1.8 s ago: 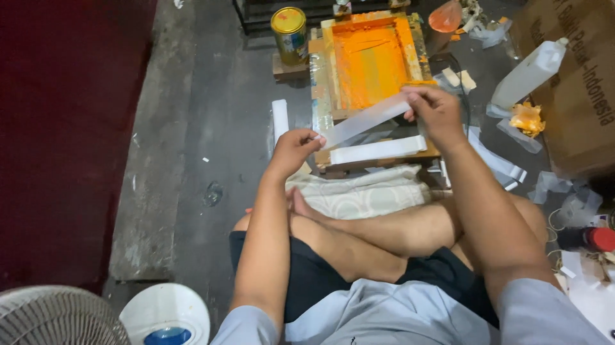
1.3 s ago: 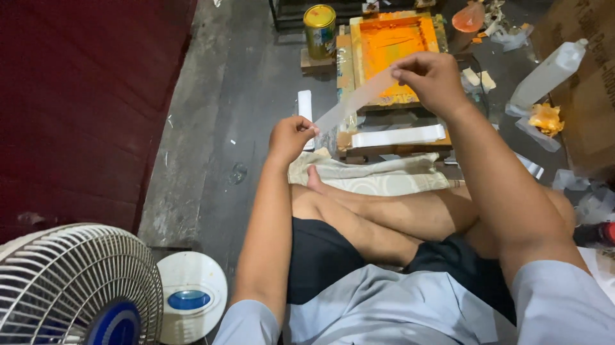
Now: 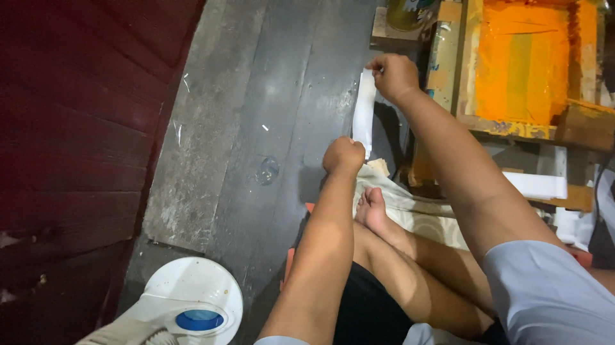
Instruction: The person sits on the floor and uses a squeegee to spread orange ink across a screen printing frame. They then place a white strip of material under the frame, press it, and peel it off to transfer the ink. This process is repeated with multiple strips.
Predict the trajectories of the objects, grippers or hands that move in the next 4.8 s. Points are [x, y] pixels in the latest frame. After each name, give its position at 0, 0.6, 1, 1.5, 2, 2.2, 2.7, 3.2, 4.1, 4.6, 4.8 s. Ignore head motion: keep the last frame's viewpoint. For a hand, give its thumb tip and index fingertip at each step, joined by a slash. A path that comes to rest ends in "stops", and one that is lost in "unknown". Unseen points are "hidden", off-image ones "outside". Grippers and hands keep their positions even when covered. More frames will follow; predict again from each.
translucent white strip: [519, 184] [519, 184] [519, 184] [519, 184] [513, 190] [509, 188] [513, 187] [519, 187] [527, 151] [490, 148] [481, 157]
left hand: [354, 145]/[354, 146] [353, 140]/[346, 147] [372, 136]/[359, 136] [480, 196]/[485, 180] [463, 200]/[467, 172] [464, 193]/[463, 168] [461, 192]/[463, 168] [474, 191]/[470, 166] [457, 136]/[448, 118] [516, 168]/[507, 136] [528, 174]/[517, 149]
right hand: [378, 71]/[367, 69] [374, 89]/[369, 73] [468, 147]/[463, 126] outside [560, 208]/[564, 180] [555, 206]/[559, 181] [571, 207]/[572, 184] [576, 200]/[580, 177] [611, 174]/outside [545, 169]/[552, 158] [528, 175]/[534, 164]

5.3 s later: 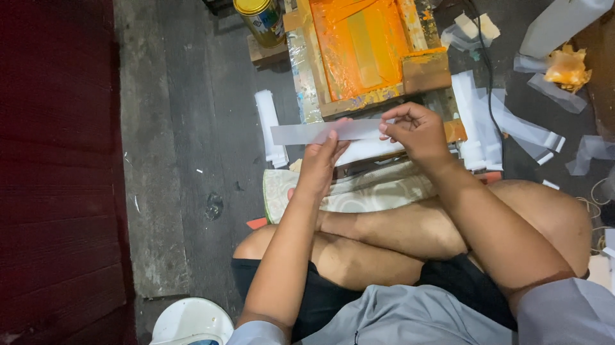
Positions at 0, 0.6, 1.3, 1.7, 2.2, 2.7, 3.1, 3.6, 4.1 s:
translucent white strip: [330, 131] [353, 113] [366, 109] [380, 112] [401, 130] [392, 127] [367, 131] [361, 136] [361, 153]
left hand: [337, 130]/[345, 119] [302, 126]/[306, 116] [310, 128]/[309, 125] [321, 132]/[319, 132] [358, 153]/[352, 150] [339, 157]/[335, 153] [317, 158]/[312, 154] [312, 160]/[310, 154] [314, 164]/[305, 155]
right hand: [380, 128]/[384, 115] [404, 106]/[410, 92] [421, 93]/[424, 77] [387, 124]/[385, 123] [357, 148]/[356, 146] [374, 138]/[376, 140] [411, 114]/[411, 113] [412, 125]/[410, 123] [406, 142]/[405, 133]

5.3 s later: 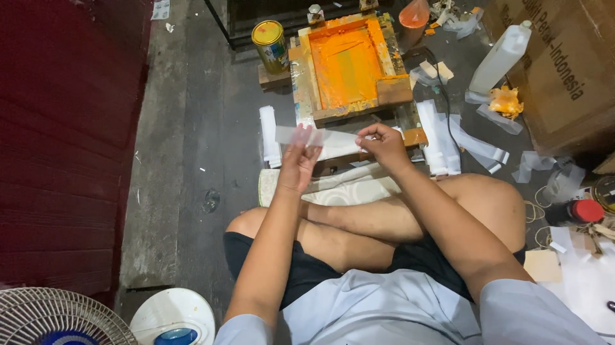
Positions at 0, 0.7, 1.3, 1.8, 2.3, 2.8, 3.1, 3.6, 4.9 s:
translucent white strip: [320, 137] [311, 153] [338, 139] [351, 133] [375, 139] [368, 133] [360, 127] [332, 139] [264, 128]
left hand: [302, 141]/[300, 125] [332, 148]/[340, 138] [299, 140]/[306, 131] [305, 141]/[304, 135] [333, 149]/[329, 144] [327, 145]/[324, 142] [317, 140]/[314, 137] [288, 131]/[282, 123] [254, 109]/[249, 102]
right hand: [357, 140]/[359, 132] [349, 153]/[349, 144] [370, 138]/[372, 128] [383, 127]/[388, 112] [338, 150]/[342, 141] [369, 131]/[376, 122] [393, 119]/[397, 111] [368, 157]/[363, 138] [275, 159]/[271, 155]

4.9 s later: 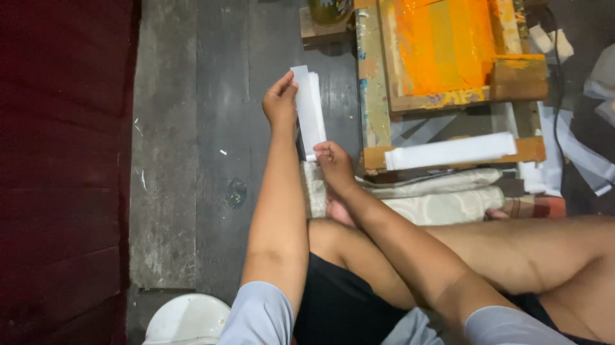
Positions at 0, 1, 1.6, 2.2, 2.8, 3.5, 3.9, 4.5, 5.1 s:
translucent white strip: [307, 111] [311, 102] [312, 96] [320, 95] [329, 118] stops
left hand: [298, 85]/[291, 73] [325, 106]/[292, 81] [326, 114]/[302, 87] [329, 101]/[302, 72] [404, 138]/[398, 130] [419, 168]/[408, 146] [421, 168]/[409, 147] [430, 166]/[417, 144] [432, 164]/[422, 139]
right hand: [321, 155]/[316, 150] [316, 156]/[319, 135] [305, 143]/[322, 126] [325, 177]/[320, 145] [506, 148]/[503, 133] [506, 157]/[499, 131] [510, 153]/[498, 133] [506, 156]/[500, 129] [516, 156]/[514, 131]

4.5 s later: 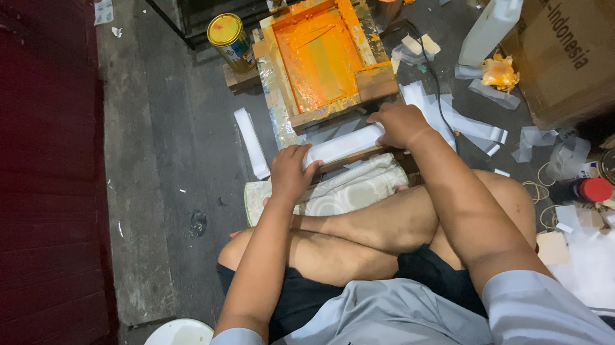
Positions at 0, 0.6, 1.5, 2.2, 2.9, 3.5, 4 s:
translucent white strip: [344, 145] [344, 141] [339, 129] [336, 126] [334, 126] [303, 136] [309, 151]
left hand: [320, 160]/[310, 146] [320, 159]/[309, 142] [298, 146]/[290, 135] [295, 143]/[289, 137] [293, 142]/[289, 137] [304, 139]/[305, 121] [321, 142]/[328, 127]
right hand: [379, 140]/[371, 121] [379, 138]/[374, 121] [377, 119]/[374, 108] [379, 111]/[373, 102] [376, 115]/[372, 105] [348, 132]/[345, 121] [332, 148]/[330, 138]

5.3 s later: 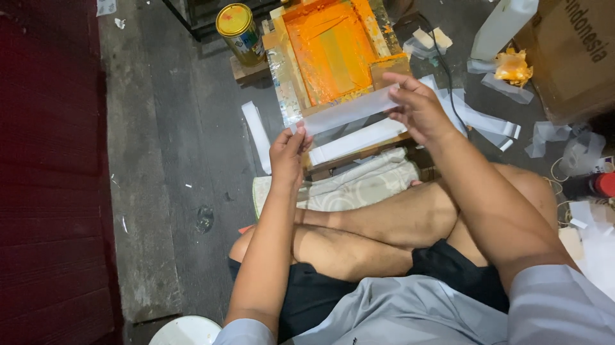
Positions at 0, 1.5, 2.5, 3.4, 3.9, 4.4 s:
translucent white strip: [347, 111] [347, 124] [333, 136] [335, 94] [342, 86] [339, 80]
wooden screen printing frame with orange ink: [332, 53] [332, 53] [331, 51] [325, 17] [321, 1] [322, 6]
wooden squeegee: [391, 69] [391, 69] [388, 73] [388, 7] outside outside
left hand: [302, 129]/[302, 126] [315, 144]/[313, 140] [304, 159]/[310, 152] [341, 128]/[336, 113] [351, 127]/[345, 124] [361, 129]/[347, 105]
right hand: [390, 91]/[384, 78] [378, 96]/[374, 91] [376, 103]/[368, 64] [370, 32]/[378, 9] [370, 10]/outside [375, 19]/outside

